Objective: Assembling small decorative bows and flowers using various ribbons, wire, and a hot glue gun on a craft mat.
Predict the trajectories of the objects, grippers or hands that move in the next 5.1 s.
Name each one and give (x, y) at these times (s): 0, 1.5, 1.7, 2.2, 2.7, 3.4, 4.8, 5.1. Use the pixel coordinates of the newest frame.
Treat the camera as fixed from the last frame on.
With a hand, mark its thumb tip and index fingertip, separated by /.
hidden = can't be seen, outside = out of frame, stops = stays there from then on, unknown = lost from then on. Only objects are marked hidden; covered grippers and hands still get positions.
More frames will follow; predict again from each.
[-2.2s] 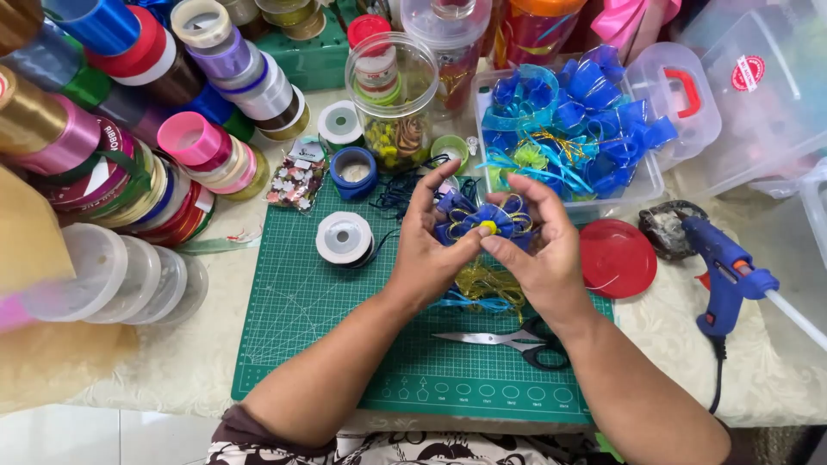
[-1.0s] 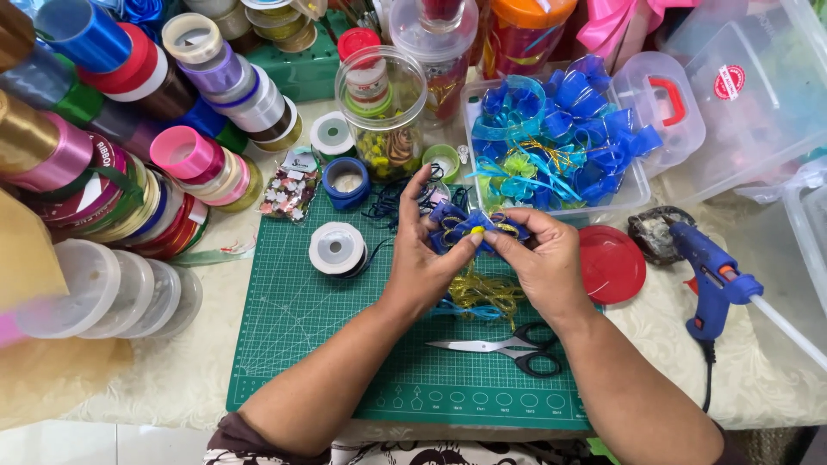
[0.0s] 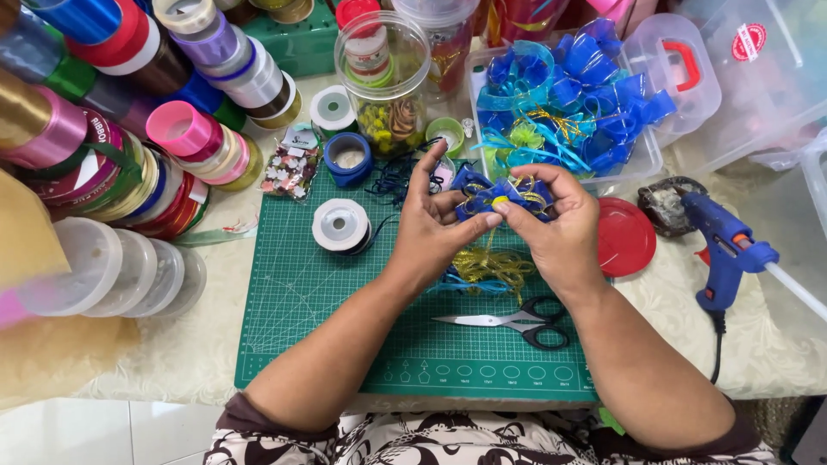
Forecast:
blue ribbon flower bow with yellow center: (501, 200) (500, 203) (499, 204) (476, 185) (464, 185) (513, 70) (502, 86) (502, 86)
plain blue organza bow: (592, 52) (592, 52) (592, 52) (592, 52) (592, 52) hidden (555, 68) (474, 174)
left hand: (499, 220)/(445, 141) (486, 209)/(430, 140) (488, 210)/(434, 141) (458, 181)/(410, 130) (475, 193)/(421, 127) (438, 195)/(363, 146) (448, 180)/(458, 159) (459, 191)/(459, 156)
right hand: (503, 203)/(522, 166) (504, 205)/(526, 182) (505, 205)/(525, 184) (513, 190)/(537, 155) (505, 197)/(524, 166) (602, 51)/(605, 39) (607, 76)/(590, 51) (474, 223)/(451, 216)

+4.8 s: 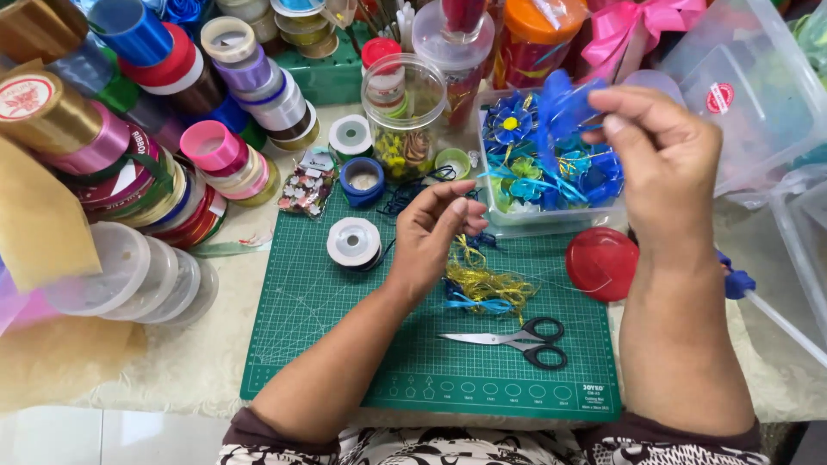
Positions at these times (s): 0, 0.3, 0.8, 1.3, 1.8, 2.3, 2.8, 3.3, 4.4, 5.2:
plain blue organza bow: (563, 110) (488, 197) (498, 223) (508, 231) (474, 198) (403, 159) (426, 170) (430, 173) (439, 178) (436, 333)
thin navy ribbon bow: hidden hidden hidden hidden hidden (468, 221) (479, 230) (483, 237) (504, 231) (508, 243)
left hand: (463, 203)/(472, 184) (473, 213)/(471, 182) (490, 228)/(490, 216) (501, 241)/(492, 193) (466, 202)/(440, 150) (395, 163)/(359, 135) (418, 175)/(393, 149) (420, 177)/(400, 150) (431, 182)/(421, 151) (470, 212)/(489, 191)
right hand: (608, 119)/(593, 97) (488, 241)/(467, 235) (503, 239)/(548, 179) (514, 233)/(533, 201) (526, 225)/(530, 206) (497, 255)/(473, 233) (500, 239)/(491, 222) (522, 251)/(508, 237) (514, 238)/(516, 228) (522, 243)/(514, 245)

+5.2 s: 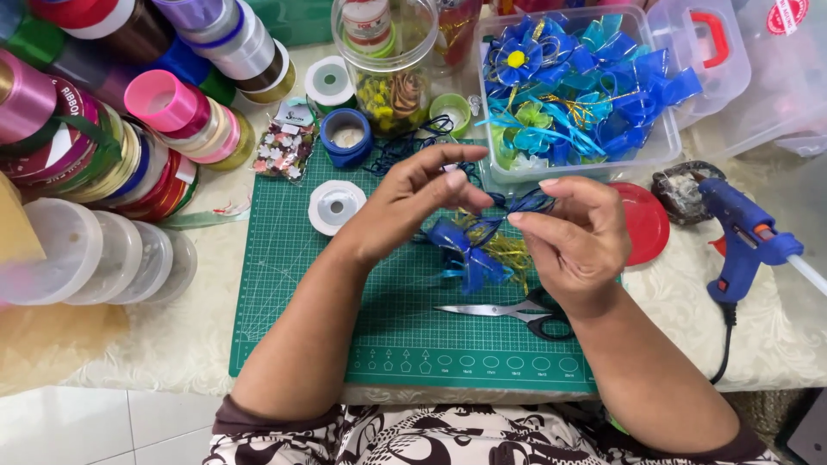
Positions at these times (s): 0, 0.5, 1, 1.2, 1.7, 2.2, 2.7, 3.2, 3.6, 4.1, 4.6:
thin navy ribbon bow: (508, 211) (495, 200) (502, 203) (508, 204) (507, 201) (498, 204) (501, 203) (501, 204) (501, 203) (499, 203) (495, 193)
left hand: (462, 177)/(486, 149) (482, 214)/(483, 148) (489, 222)/(493, 160) (494, 223)/(499, 163) (500, 217)/(499, 158) (499, 210)/(485, 141) (497, 206)/(493, 139) (492, 208)/(491, 140) (494, 209)/(490, 138) (494, 210)/(490, 137) (482, 185)/(462, 120)
right hand: (524, 210)/(515, 213) (557, 185)/(556, 160) (538, 195)/(546, 162) (529, 201)/(539, 167) (524, 200)/(536, 181) (523, 200)/(520, 192) (519, 198)/(516, 189) (515, 202)/(514, 198) (516, 204)/(519, 203) stops

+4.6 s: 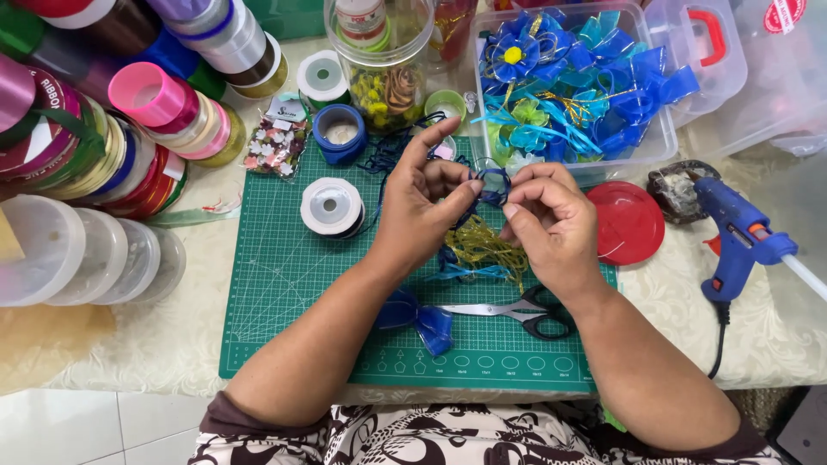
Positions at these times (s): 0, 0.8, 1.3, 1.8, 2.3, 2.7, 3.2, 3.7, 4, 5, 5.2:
thin navy ribbon bow: (490, 192) (492, 195) (493, 193) (497, 195) (471, 182) (472, 181) (478, 183) (491, 189) (493, 182) (486, 191) (482, 189)
left hand: (476, 184)/(456, 118) (484, 195)/(463, 125) (485, 196)/(463, 124) (488, 194)/(466, 128) (471, 175)/(452, 135) (471, 173)/(445, 131) (469, 174)/(444, 130) (506, 222)/(460, 126) (479, 183)/(450, 125) (487, 195)/(469, 142) (482, 197)/(467, 142)
right hand: (514, 205)/(510, 205) (511, 198)/(510, 198) (505, 200)/(508, 194) (507, 208)/(512, 208) (512, 221)/(517, 219) (466, 235)/(472, 222) (495, 208)/(499, 206) (497, 205)/(494, 214) (494, 209)/(495, 213) (485, 229)/(490, 235) (492, 222)/(494, 231)

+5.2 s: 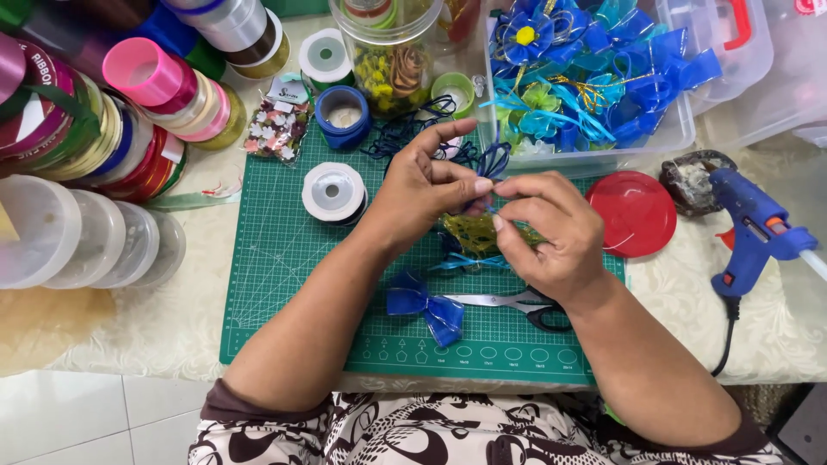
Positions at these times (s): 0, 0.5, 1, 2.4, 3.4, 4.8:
thin navy ribbon bow: (490, 176) (491, 180) (505, 182) (498, 178) stops
left hand: (489, 184)/(474, 126) (487, 192)/(474, 106) (498, 203)/(500, 123) (492, 177)/(453, 102) (494, 184)/(454, 107) (496, 185)/(449, 93)
right hand: (499, 211)/(501, 220) (527, 185)/(531, 174) (518, 182)/(521, 168) (508, 215)/(510, 187) (513, 186)/(507, 193) (555, 166)/(554, 139)

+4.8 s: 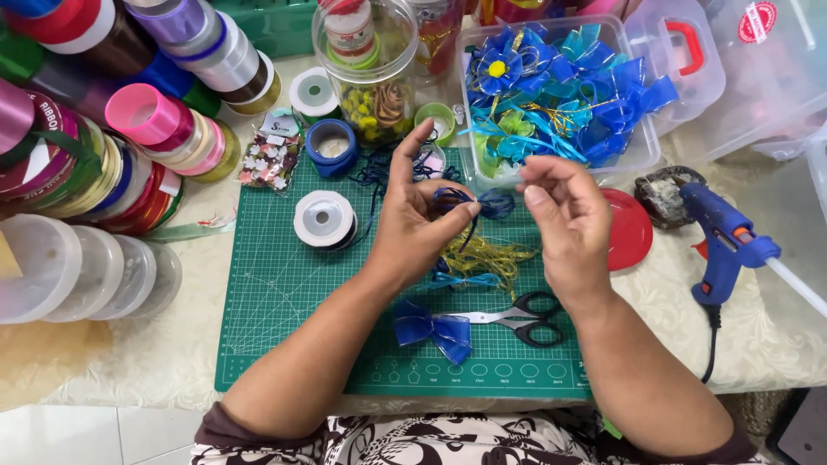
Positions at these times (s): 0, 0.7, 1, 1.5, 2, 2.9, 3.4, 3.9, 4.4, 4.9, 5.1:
thin navy ribbon bow: (474, 204) (488, 247) (485, 252) (486, 238) (490, 220) (481, 234) (481, 224) (482, 220) (491, 217) (495, 209) (492, 208)
left hand: (477, 207)/(429, 124) (484, 251)/(476, 152) (483, 261)/(489, 165) (480, 246)/(471, 153) (484, 227)/(451, 140) (478, 240)/(467, 145) (475, 232)/(463, 140) (479, 232)/(471, 145) (490, 233)/(473, 143) (506, 237)/(470, 200) (506, 237)/(479, 202)
right hand: (530, 187)/(528, 163) (509, 202)/(511, 186) (495, 222)/(494, 211) (493, 215)/(493, 213) (523, 189)/(518, 194) (524, 217)/(528, 182) (487, 224)/(489, 224) (477, 231)/(484, 207) (496, 203)/(499, 205) (504, 196)/(507, 198) (502, 198)/(505, 199)

